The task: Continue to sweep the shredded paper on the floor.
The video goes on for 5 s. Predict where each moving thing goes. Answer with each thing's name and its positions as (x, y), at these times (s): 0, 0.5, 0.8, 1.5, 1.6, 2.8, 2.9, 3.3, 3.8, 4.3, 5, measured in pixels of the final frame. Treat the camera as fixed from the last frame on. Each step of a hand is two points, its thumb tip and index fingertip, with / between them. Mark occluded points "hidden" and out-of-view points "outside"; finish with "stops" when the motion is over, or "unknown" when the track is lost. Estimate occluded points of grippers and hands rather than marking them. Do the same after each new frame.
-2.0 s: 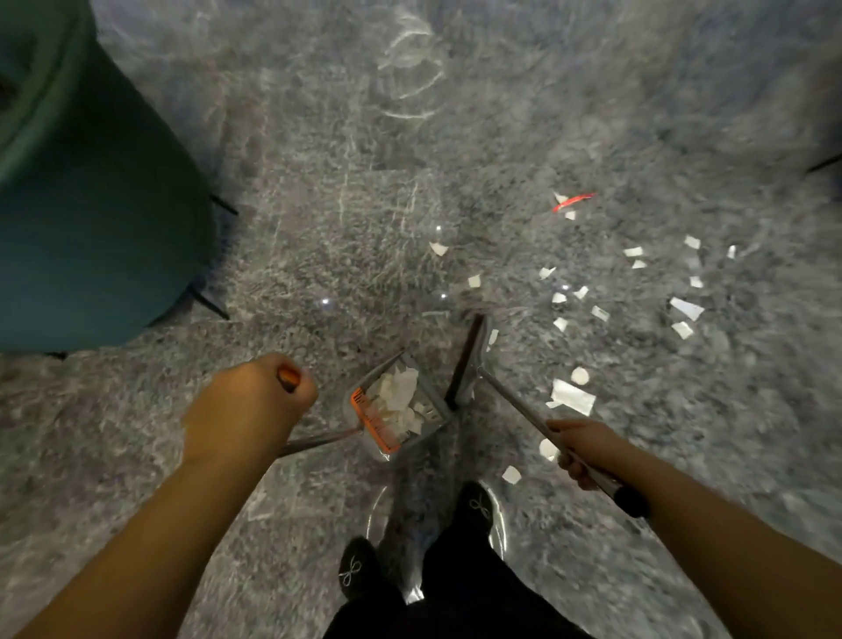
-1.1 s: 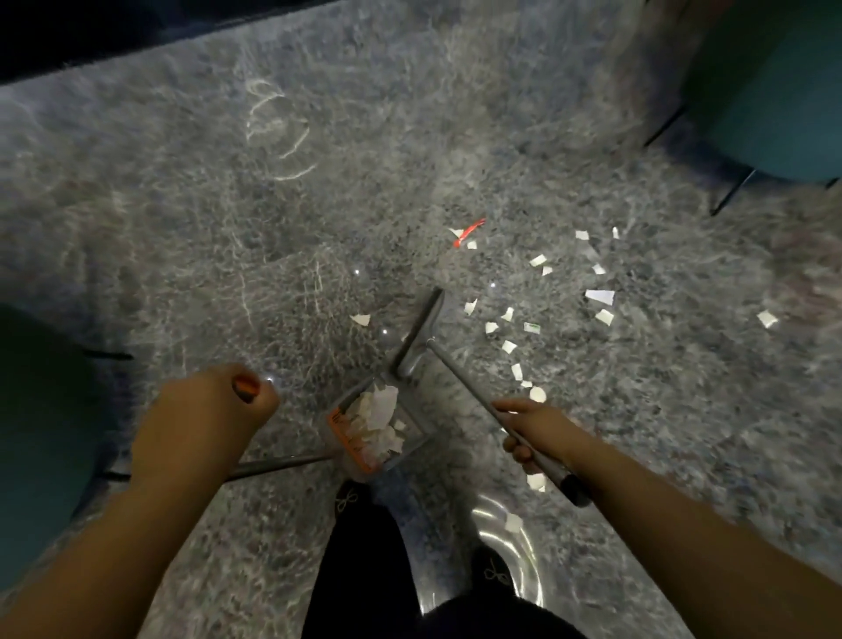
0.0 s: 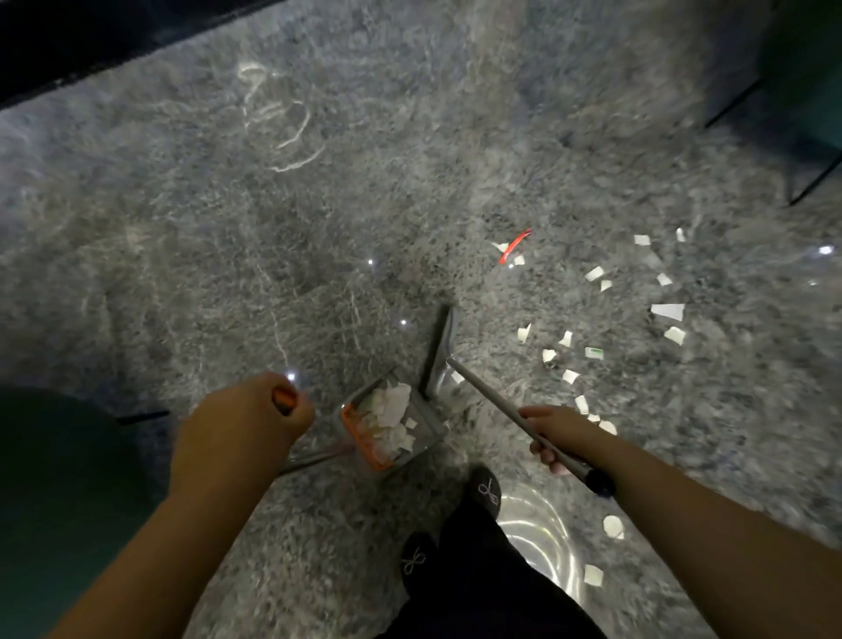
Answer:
gray and orange long-handled dustpan: (391, 422) (511, 331) (518, 267) (470, 145) (473, 138) (593, 108) (599, 108) (636, 91) (727, 41) (763, 45) (762, 91)
gray broom with metal handle: (462, 370) (609, 374) (610, 326) (522, 168) (523, 165) (643, 238) (652, 232) (702, 150) (743, 108) (774, 134) (762, 220)
red wrapper strip: (514, 245) (514, 245) (514, 245) (517, 243) (516, 243) (591, 372) (609, 361) (605, 369) (600, 378) stops
left hand: (305, 393)/(296, 413) (429, 268)/(417, 283) (442, 208)/(428, 220) (425, 90)/(413, 100) (431, 86)/(419, 95) (589, 45)/(575, 45) (595, 43)/(584, 42) (635, 32)/(622, 30) outside outside (764, 28)/(751, 24)
right hand: (529, 423)/(513, 411) (661, 434)/(639, 428) (650, 390)/(631, 380) (545, 209)/(538, 209) (547, 202)/(539, 202) (641, 274)/(631, 278) (645, 267)/(633, 270) (692, 200)/(685, 197) (753, 140)/(737, 144) (780, 175)/(770, 174) (747, 242)/(742, 241)

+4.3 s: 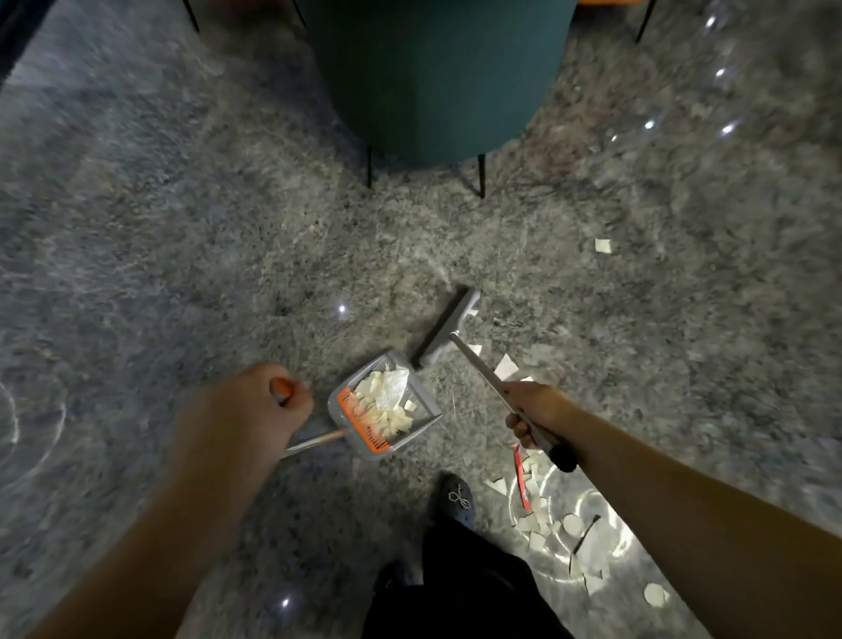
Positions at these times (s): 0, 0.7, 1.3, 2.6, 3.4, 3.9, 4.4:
gray and orange long-handled dustpan: (384, 404) (448, 515) (559, 408) (645, 327) (603, 526) (620, 616) (607, 629)
gray broom with metal handle: (462, 345) (563, 529) (651, 355) (714, 307) (715, 527) (773, 532) (759, 556)
left hand: (301, 384)/(291, 393) (373, 447)/(355, 460) (483, 349)/(464, 359) (573, 267)/(565, 272) (533, 425)/(510, 425) (556, 515)/(542, 527) (547, 545)/(525, 539)
right hand: (508, 391)/(500, 395) (579, 577)/(579, 594) (692, 430)/(681, 414) (749, 339)/(759, 341) (772, 605)/(751, 604) outside/(824, 638) outside

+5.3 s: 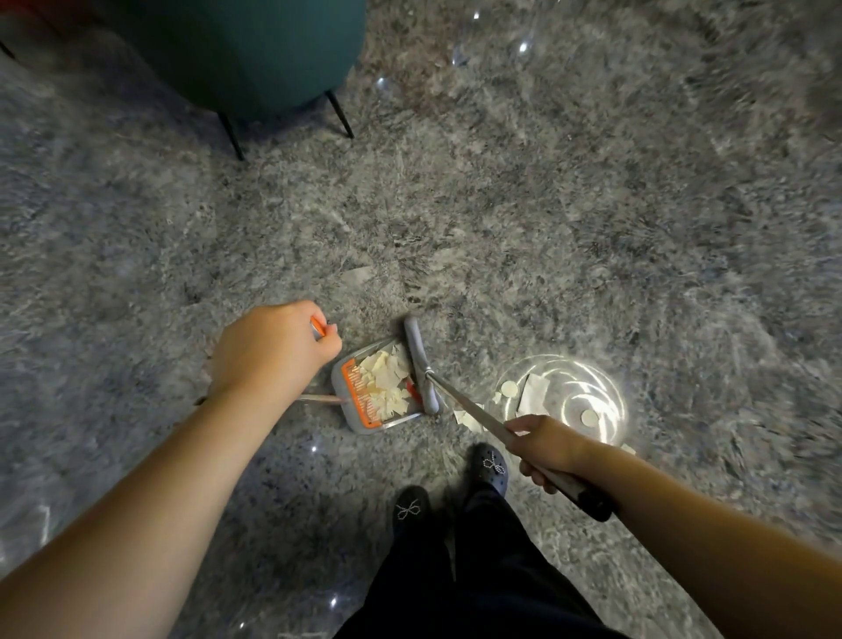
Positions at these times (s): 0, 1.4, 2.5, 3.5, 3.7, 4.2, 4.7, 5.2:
gray and orange long-handled dustpan: (379, 386) (361, 416) (367, 448) (492, 467) (510, 466) (506, 456) (465, 465) (451, 488)
gray broom with metal handle: (441, 382) (412, 387) (439, 401) (659, 460) (684, 463) (610, 459) (498, 464) (501, 483)
left hand: (330, 324)/(314, 327) (302, 342)/(288, 345) (308, 370)/(294, 369) (487, 377)/(469, 371) (504, 369)/(489, 367) (470, 365)/(458, 364) (459, 377)/(444, 373) (440, 387)/(426, 381)
right hand: (510, 443)/(500, 437) (496, 462)/(482, 438) (514, 501)/(501, 462) (708, 577)/(695, 537) (729, 579)/(714, 548) (658, 561)/(646, 529) (539, 583)/(527, 542) (552, 633)/(553, 578)

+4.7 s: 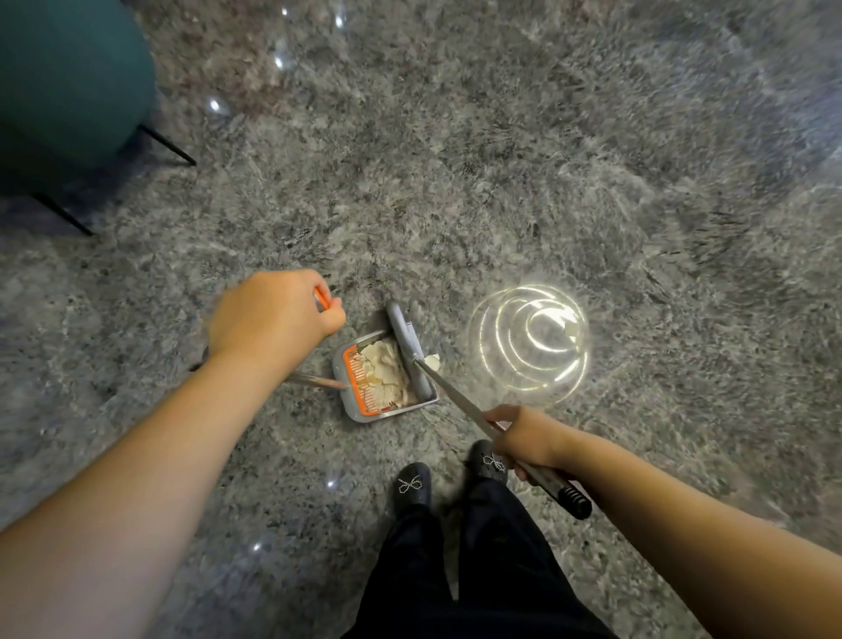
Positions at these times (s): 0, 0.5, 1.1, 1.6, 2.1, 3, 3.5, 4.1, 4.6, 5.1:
gray and orange long-handled dustpan: (380, 375) (375, 400) (530, 359) (648, 313) (673, 299) (619, 326) (673, 300) outside outside outside
gray broom with metal handle: (429, 370) (431, 380) (589, 340) (727, 310) (700, 312) (660, 330) (712, 313) outside outside outside
left hand: (335, 300)/(320, 304) (318, 315)/(305, 317) (485, 275)/(468, 275) (647, 226)/(628, 228) (657, 216)/(641, 218) (558, 235)/(542, 240) (630, 191)/(606, 196) outside outside outside
right hand: (501, 446)/(483, 422) (521, 475)/(510, 435) (657, 445)/(645, 406) (791, 399)/(771, 371) (768, 387)/(746, 375) (738, 433)/(719, 396) (778, 437)/(761, 398) outside outside outside

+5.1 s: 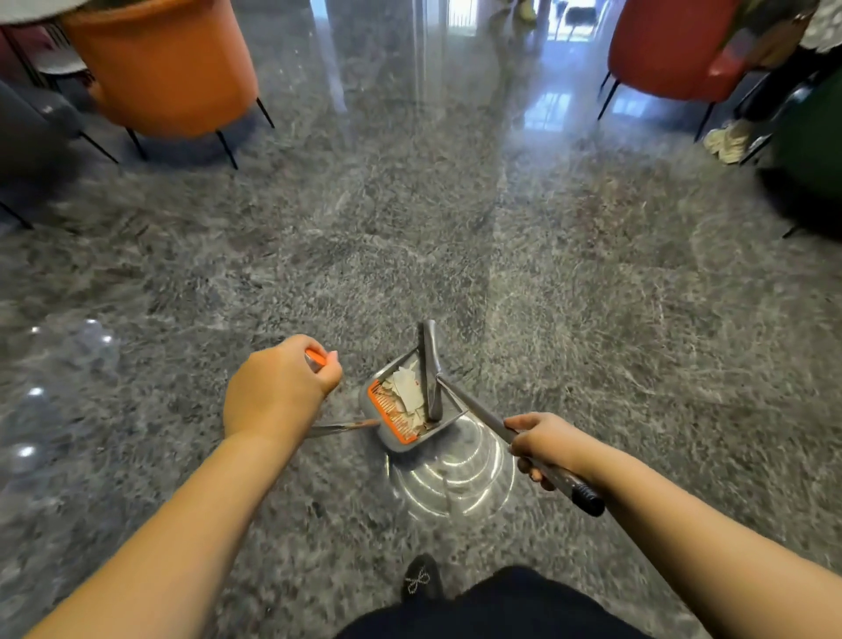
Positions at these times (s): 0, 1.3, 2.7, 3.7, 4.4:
gray and orange long-handled dustpan: (412, 401) (344, 94) outside outside outside
gray broom with metal handle: (450, 386) (375, 123) outside outside outside
left hand: (332, 352)/(324, 363) (299, 68)/(294, 75) outside outside outside
right hand: (516, 451)/(501, 423) (411, 141)/(408, 141) (326, 1)/outside outside outside

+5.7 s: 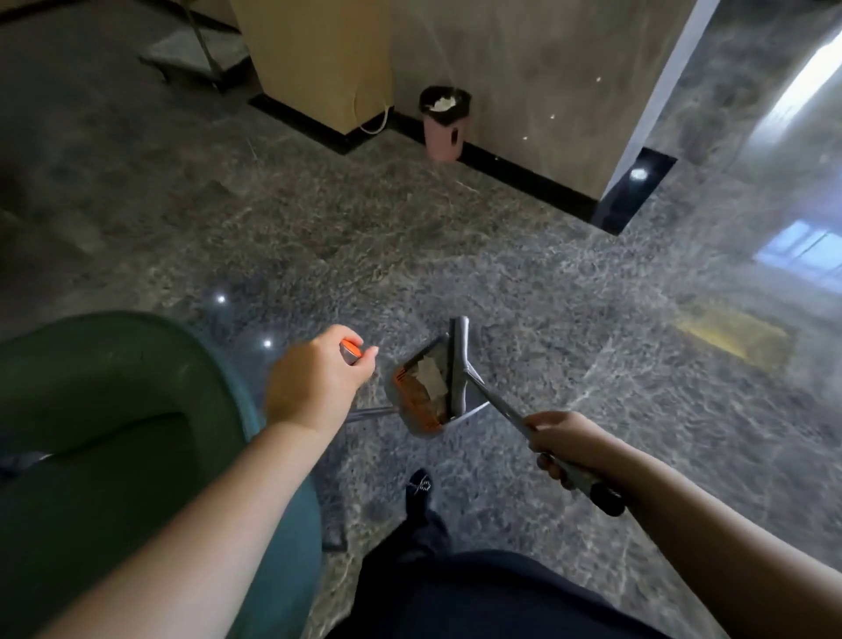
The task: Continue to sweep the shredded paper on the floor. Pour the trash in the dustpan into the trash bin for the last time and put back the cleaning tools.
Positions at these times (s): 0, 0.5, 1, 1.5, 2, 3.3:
gray and orange long-handled dustpan: (434, 386) (434, 198) (470, 96) (471, 29) outside outside
gray broom with metal handle: (475, 381) (464, 224) (490, 122) (490, 57) outside outside
left hand: (374, 348)/(358, 348) (394, 168)/(383, 170) (432, 70)/(423, 74) (432, 3)/(425, 9) outside outside
right hand: (537, 449)/(521, 441) (501, 258)/(493, 255) (527, 138)/(519, 145) (523, 69)/(517, 73) (519, 0)/(510, 4) outside

